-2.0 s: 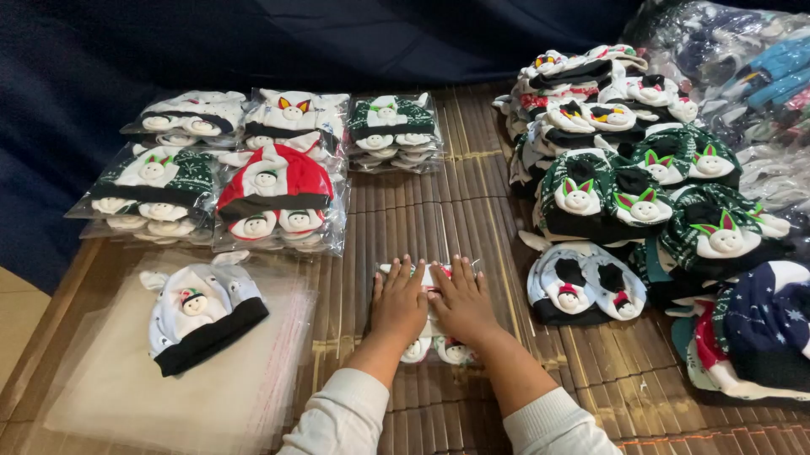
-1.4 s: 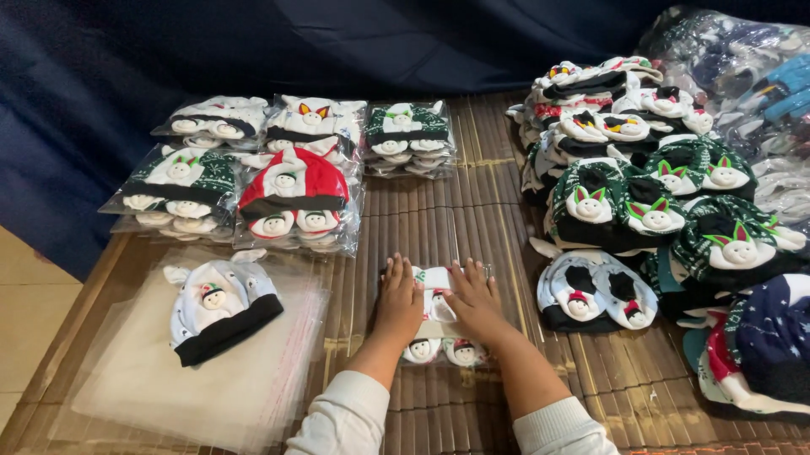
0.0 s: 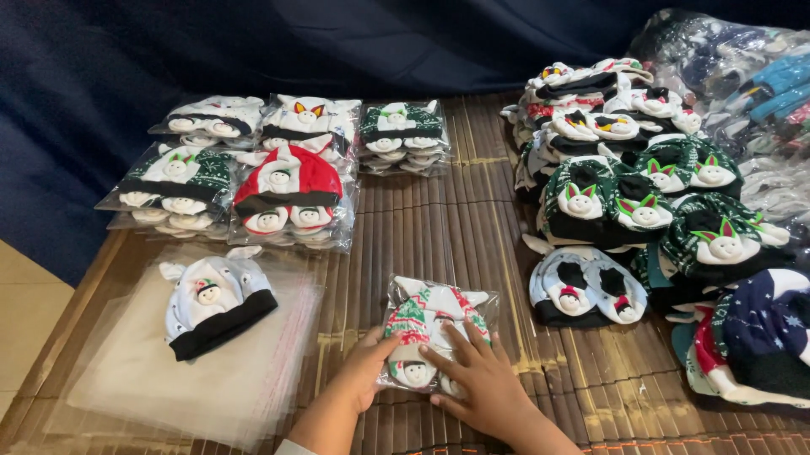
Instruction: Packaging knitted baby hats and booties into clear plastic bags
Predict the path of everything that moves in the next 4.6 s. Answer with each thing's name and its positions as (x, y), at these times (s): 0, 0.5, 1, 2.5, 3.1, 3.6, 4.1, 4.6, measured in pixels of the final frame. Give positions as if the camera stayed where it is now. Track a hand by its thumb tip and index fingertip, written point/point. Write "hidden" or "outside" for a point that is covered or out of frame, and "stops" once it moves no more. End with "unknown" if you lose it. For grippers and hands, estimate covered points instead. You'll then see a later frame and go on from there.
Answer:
bagged red, green and white hat set: (438, 334) (429, 308) (441, 308) (402, 115) stops
light blue hat with black brim: (583, 293) (583, 293) (583, 293) (583, 293) (583, 293) (583, 293) (593, 282) (477, 291)
light blue bootie with doll face: (570, 283) (570, 283) (570, 283) (570, 283) (570, 283) (570, 283) (573, 275) (459, 295)
light blue bootie with doll face: (618, 292) (618, 292) (618, 292) (618, 292) (618, 292) (618, 292) (623, 282) (504, 297)
left hand: (396, 337)/(401, 330) (383, 321)/(390, 308) (395, 314)/(401, 297) (399, 278)/(394, 249) (401, 281)/(395, 251) (397, 289)/(392, 256) (402, 286)/(399, 255) (398, 275)/(393, 246)
right hand: (431, 400)/(422, 348) (485, 344)/(518, 309) (487, 332)/(481, 324) (434, 109)/(448, 93) (444, 209)/(452, 191) (594, 353)/(599, 295) (584, 315)/(582, 282) (468, 345)/(463, 297)

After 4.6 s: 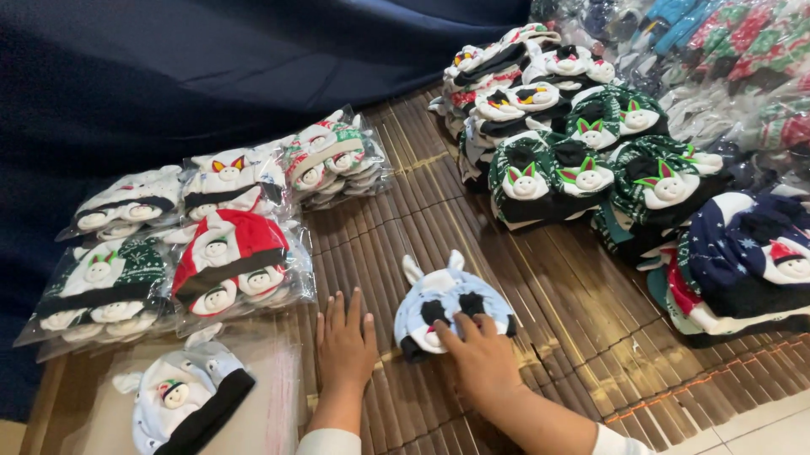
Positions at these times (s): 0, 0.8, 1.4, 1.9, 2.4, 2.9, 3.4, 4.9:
light blue hat with black brim: (451, 311) (395, 323) (391, 337) (399, 343) (401, 337) (401, 334) (404, 330) (406, 313)
light blue bootie with doll face: (433, 322) (376, 350) (364, 352) (323, 358) (317, 361) stops
light blue bootie with doll face: (477, 311) (422, 329) (421, 332) (460, 296) (458, 305) (461, 309) (480, 303) (438, 344)
left hand: (368, 318)/(355, 290) (369, 343)/(362, 336) (369, 378)/(364, 344) (332, 400)/(335, 353) (395, 380)/(386, 341) (398, 366)/(401, 339) (400, 363)/(404, 333) (405, 349)/(405, 318)
right hand: (457, 369)/(438, 323) (420, 363)/(404, 336) (437, 368)/(410, 346) (481, 327)/(463, 297) (471, 345)/(459, 312) (470, 342)/(460, 314) (492, 318)/(490, 298) (442, 369)/(430, 341)

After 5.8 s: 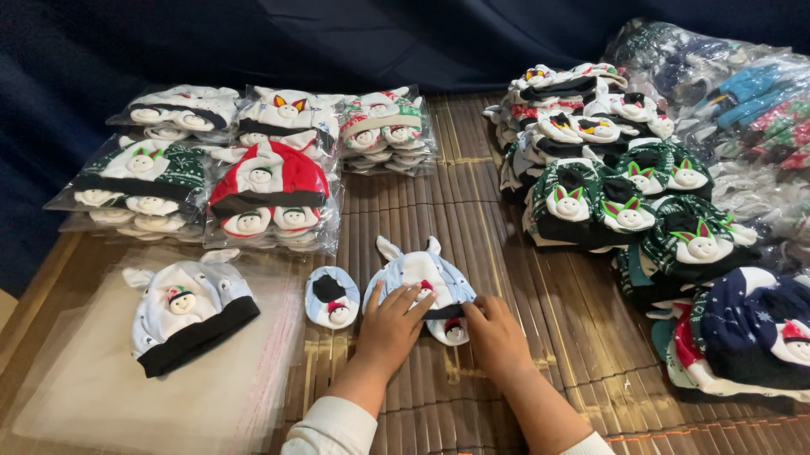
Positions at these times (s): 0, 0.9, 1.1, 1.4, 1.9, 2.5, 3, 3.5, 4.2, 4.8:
light blue bootie with doll face: (332, 297) (332, 297) (330, 297) (334, 288) (361, 267) (449, 284) (401, 318) (401, 326) (400, 324) (405, 332)
left hand: (422, 317)/(434, 292) (399, 327)/(392, 301) (398, 326)/(390, 303) (392, 336)/(383, 314) (397, 321)/(402, 299) (401, 319)/(398, 294) (382, 318)/(389, 291) (385, 316)/(390, 284) (375, 326)/(379, 305) (376, 328)/(378, 304)
right hand: (469, 321)/(465, 304) (369, 333)/(365, 300) (347, 332)/(327, 294) (353, 317)/(323, 292) (377, 267)/(378, 251) (445, 321)/(453, 283) (403, 353)/(392, 325) (402, 349)/(396, 321) (397, 348)/(392, 318) (467, 325)/(465, 307)

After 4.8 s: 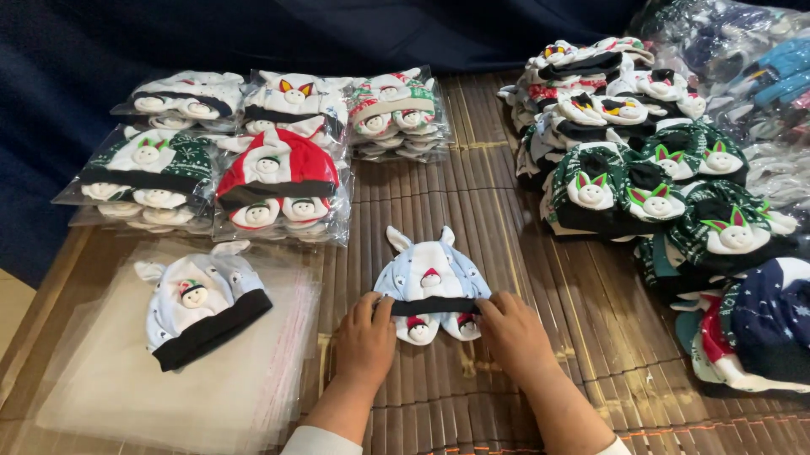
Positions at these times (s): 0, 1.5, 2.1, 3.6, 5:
light blue hat with black brim: (432, 278) (426, 284) (428, 282) (413, 297) (427, 288)
clear plastic bag: hidden hidden hidden (204, 381) (338, 349)
left hand: (388, 322)/(389, 298) (428, 293)/(423, 260) (426, 297)/(417, 264) (257, 366)/(254, 352) (349, 352)/(317, 319)
right hand: (480, 319)/(479, 301) (435, 285)/(436, 255) (432, 289)/(431, 260) (281, 373)/(270, 330) (465, 282)/(482, 275)

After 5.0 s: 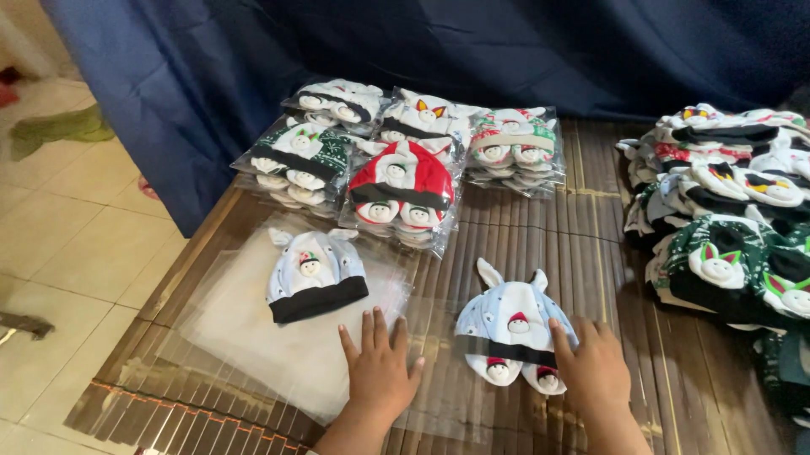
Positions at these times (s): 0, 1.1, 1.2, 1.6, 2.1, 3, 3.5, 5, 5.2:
light blue hat with black brim: (516, 322) (572, 342) (572, 343) (568, 344) (563, 339) (543, 330) (548, 334) (553, 331) (554, 329)
light blue bootie with doll face: (496, 369) (557, 393) (558, 394) (553, 395) (559, 395) hidden hidden hidden hidden
light blue bootie with doll face: (545, 377) (613, 395) (612, 397) (603, 396) hidden hidden hidden hidden hidden
clear plastic bag: (411, 354) (419, 346) (430, 347) (443, 349) (443, 371) (439, 369) (442, 373) (436, 358) (437, 358)
left hand: (420, 360)/(399, 320) (438, 373)/(468, 344) (460, 366)/(476, 345) (492, 379)/(504, 345) (485, 409)/(527, 379) (494, 415)/(521, 391) (491, 419)/(526, 401) outside/(477, 425) (465, 440)/(472, 420)
right hand: (555, 327)/(573, 326) (612, 355)/(618, 338) (607, 352)/(622, 339) (585, 364)/(619, 335) (583, 359)/(621, 316) (532, 386)/(520, 341) (537, 387)/(527, 339) (537, 388)/(526, 346) (554, 401)/(518, 356)

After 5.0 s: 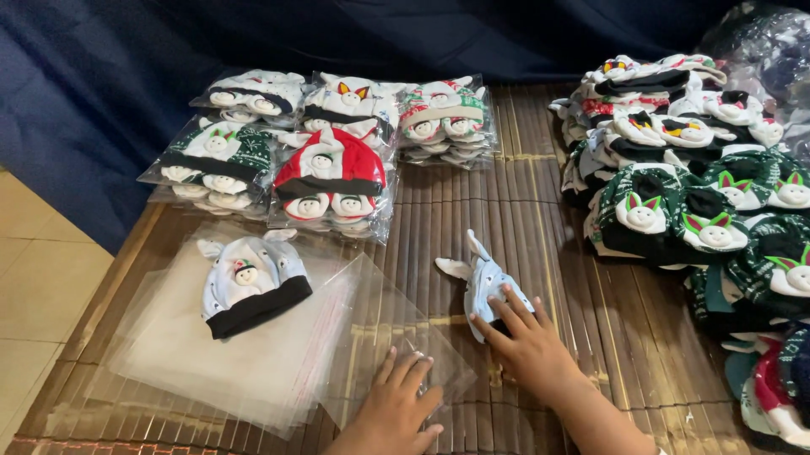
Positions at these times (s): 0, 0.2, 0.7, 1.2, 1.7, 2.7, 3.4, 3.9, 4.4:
light blue hat with black brim: (494, 296) (495, 294) (501, 287) (533, 294) (567, 357) (525, 370) (500, 346) hidden hidden
clear plastic bag: (390, 341) (389, 341) (367, 340) (401, 336) (432, 297) (457, 285) (478, 299) (490, 296) (479, 295)
left hand: (440, 429)/(437, 397) (426, 415)/(429, 394) (401, 394)/(405, 369) (436, 387)/(440, 375) (462, 358)/(474, 345) (486, 343)/(502, 326) (523, 376)/(542, 347) (540, 397)/(558, 360) (537, 388)/(550, 356)
right hand: (491, 352)/(475, 314) (508, 361)/(469, 325) (501, 339)/(495, 312) (542, 354)/(531, 316) (595, 435)/(580, 395) (541, 415)/(550, 379) (510, 427)/(509, 390) unknown

